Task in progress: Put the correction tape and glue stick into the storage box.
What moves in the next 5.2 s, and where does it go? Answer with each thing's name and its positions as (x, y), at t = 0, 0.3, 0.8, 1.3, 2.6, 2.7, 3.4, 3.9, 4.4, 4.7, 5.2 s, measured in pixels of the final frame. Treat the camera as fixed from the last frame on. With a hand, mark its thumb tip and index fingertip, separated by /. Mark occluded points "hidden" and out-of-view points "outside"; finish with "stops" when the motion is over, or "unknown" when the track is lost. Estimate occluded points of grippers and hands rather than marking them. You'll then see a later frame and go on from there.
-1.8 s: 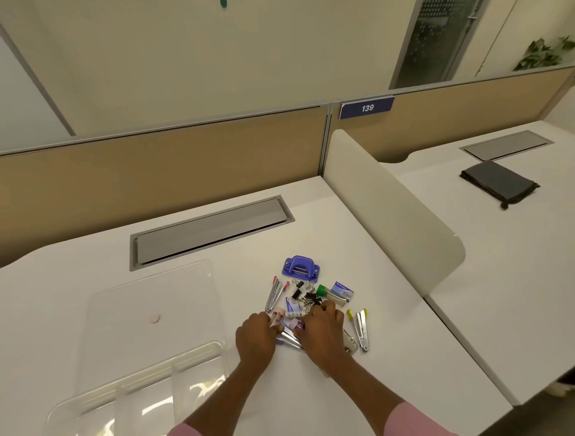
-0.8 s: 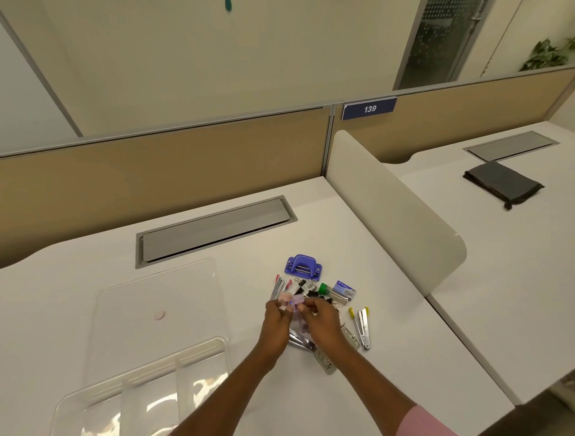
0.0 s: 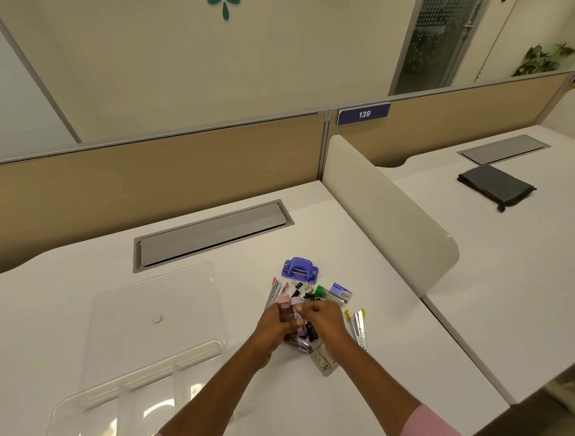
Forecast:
pink-capped clear tube: (284, 305) (282, 303) (276, 304) (259, 307) (136, 364) (123, 374) (87, 409) (96, 410) (105, 415) (103, 418) (100, 421)
purple tube: (296, 308) (295, 305) (288, 306) (271, 312) (142, 378) (126, 389) (86, 435) outside (115, 432) stops
green-capped clear tube: (329, 296) (328, 295) (326, 293) (326, 287) (170, 359) (153, 371) (111, 417) (101, 429) (92, 435) outside outside
left hand: (304, 321)/(303, 305) (298, 319)/(297, 306) (291, 320)/(292, 308) (275, 322)/(276, 311) (138, 390)/(140, 373) (120, 404)/(123, 387) outside outside outside (102, 405)/(97, 413) (188, 355)/(188, 372)
right hand: (296, 307)/(296, 310) (314, 291)/(315, 294) (334, 296)/(333, 298) (328, 290)/(332, 294) (158, 373)/(166, 351) (139, 386)/(148, 357) (87, 435)/(103, 398) (89, 435)/(105, 404) (112, 431)/(119, 415) (123, 419)/(131, 408) (202, 373)/(204, 374)

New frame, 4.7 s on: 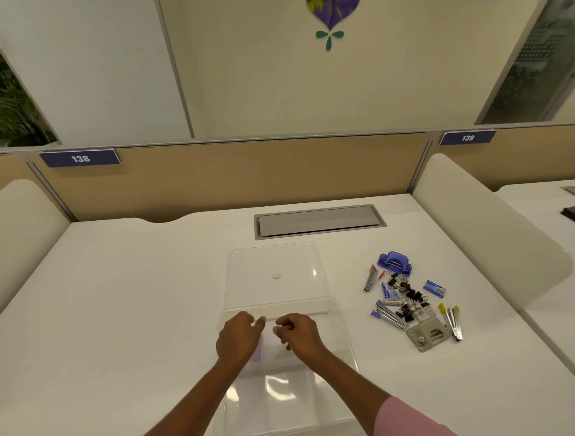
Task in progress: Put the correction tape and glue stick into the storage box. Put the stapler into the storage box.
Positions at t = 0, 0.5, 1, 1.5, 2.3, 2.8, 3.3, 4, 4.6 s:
red-tipped stapler: (373, 278) (373, 278) (373, 278) (372, 276) (371, 279) (369, 277) (373, 282) (393, 291) (394, 295)
blue-tipped stapler: (388, 315) (388, 315) (388, 315) (388, 315) (384, 309) (384, 304) (401, 281) (415, 294) (411, 304)
left hand: (262, 315)/(252, 322) (326, 294)/(321, 308) (375, 284)/(364, 290) (381, 276)/(365, 273) (384, 281)/(369, 274) (376, 274)/(369, 278) (385, 276)/(384, 279) (416, 291)/(409, 292) (413, 298)/(410, 296)
right hand: (275, 328)/(277, 324) (333, 311)/(333, 313) (386, 299)/(386, 305) (400, 290)/(403, 291) (380, 315)/(387, 302) (383, 304)/(387, 305) (399, 284)/(400, 278) (420, 290)/(406, 294) (446, 309)/(454, 313)

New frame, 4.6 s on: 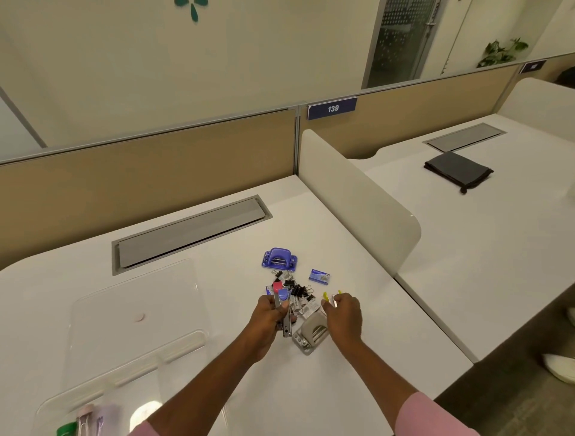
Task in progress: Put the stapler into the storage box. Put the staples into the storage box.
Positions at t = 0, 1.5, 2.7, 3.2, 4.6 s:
red-tipped stapler: (278, 298) (196, 345) outside outside hidden
blue-tipped stapler: (285, 311) (210, 354) outside outside hidden
yellow-tipped stapler: (332, 299) (253, 322) outside outside hidden
left hand: (285, 304)/(285, 301) (204, 347)/(206, 345) outside outside (215, 344)/(207, 339)
right hand: (323, 302)/(333, 302) (247, 318)/(246, 319) outside outside (234, 351)/(244, 371)

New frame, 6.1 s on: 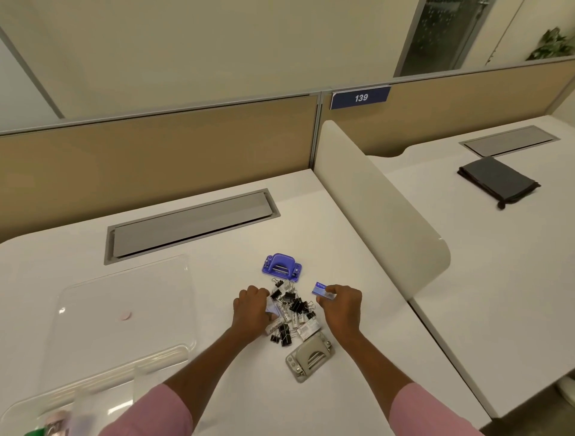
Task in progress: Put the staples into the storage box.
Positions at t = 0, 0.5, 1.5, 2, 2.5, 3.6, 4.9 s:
blue staple box: (324, 291) (324, 290) (288, 300) (287, 317) (283, 323) (266, 317) (258, 302)
blue staple box: (271, 307) (268, 303) (272, 308) (276, 327) hidden (271, 330) (260, 315)
white staple box: (309, 328) (309, 328) hidden hidden hidden (304, 325) (283, 291)
bunch of black binder clips: (293, 309) (293, 309) (293, 309) (293, 309) (293, 309) (293, 309) (282, 332)
left hand: (274, 313)/(267, 294) (267, 311)/(265, 301) (278, 304)/(281, 294) (273, 307)/(288, 311) (290, 324)/(293, 324) (271, 315)/(273, 314) (261, 298)/(262, 296)
right hand: (315, 301)/(322, 293) (320, 299)/(331, 283) (283, 306)/(288, 296) (281, 325)/(288, 314) (279, 342)/(287, 326) (294, 328)/(316, 321) (284, 306)/(289, 311)

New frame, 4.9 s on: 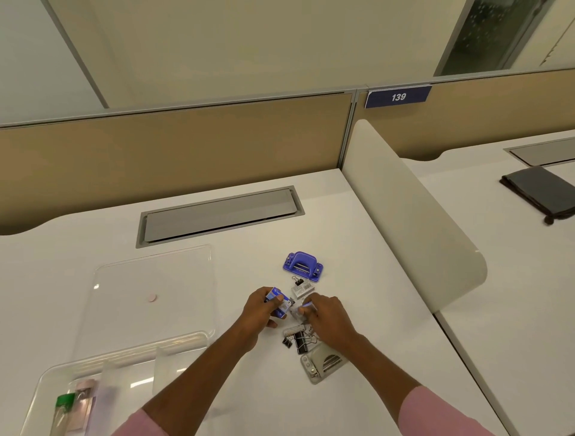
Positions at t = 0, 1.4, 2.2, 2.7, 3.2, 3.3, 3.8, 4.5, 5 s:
blue staple box: (278, 298) (271, 301) (251, 310) (182, 346) (119, 383) (115, 385) (127, 388) (131, 391) (131, 391)
blue staple box: (279, 312) (273, 313) (257, 320) (190, 354) (122, 397) (117, 399) (118, 407) (120, 389) (120, 389)
white staple box: (303, 289) (297, 288) (299, 286) (232, 322) (153, 368) (151, 370) (145, 380) (149, 376) (149, 376)
left hand: (280, 295)/(281, 293) (273, 296)/(273, 295) (252, 307)/(256, 305) (185, 344)/(186, 337) (123, 391)/(118, 391) (119, 393)/(115, 383) (124, 390)/(133, 364) (145, 371)/(151, 351) (203, 347)/(204, 336)
right hand: (303, 305)/(307, 310) (287, 293)/(308, 279) (285, 290)/(291, 286) (225, 316)/(227, 326) (146, 371)/(153, 351) (140, 378)/(149, 353) (128, 382)/(142, 361) (147, 367)/(157, 345) (212, 344)/(216, 340)

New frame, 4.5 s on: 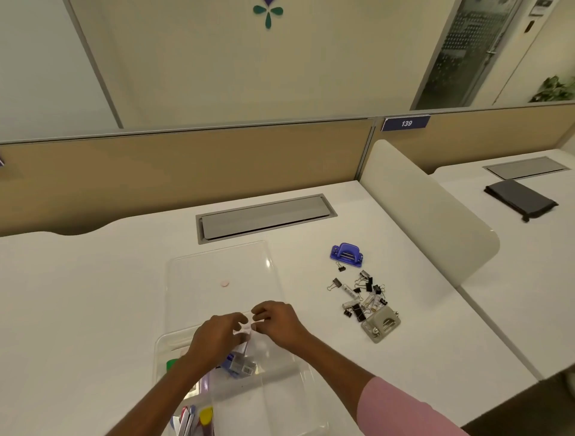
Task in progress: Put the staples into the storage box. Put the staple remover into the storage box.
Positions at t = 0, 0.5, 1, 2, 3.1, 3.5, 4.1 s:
small white stick-shaped item: (369, 300) (369, 300) (369, 300) (369, 300) (365, 298) (376, 284) (378, 283)
left hand: (249, 331)/(247, 318) (298, 307)/(293, 302) (344, 296)/(344, 289) (350, 288)/(359, 288) (342, 302)/(342, 292) (350, 283)/(347, 285) (353, 297)/(343, 297)
right hand: (253, 326)/(254, 311) (303, 306)/(304, 304) (367, 282)/(367, 294) (383, 292)/(390, 297) (375, 298)/(373, 297) (374, 289)/(379, 292) (377, 288)/(376, 281)

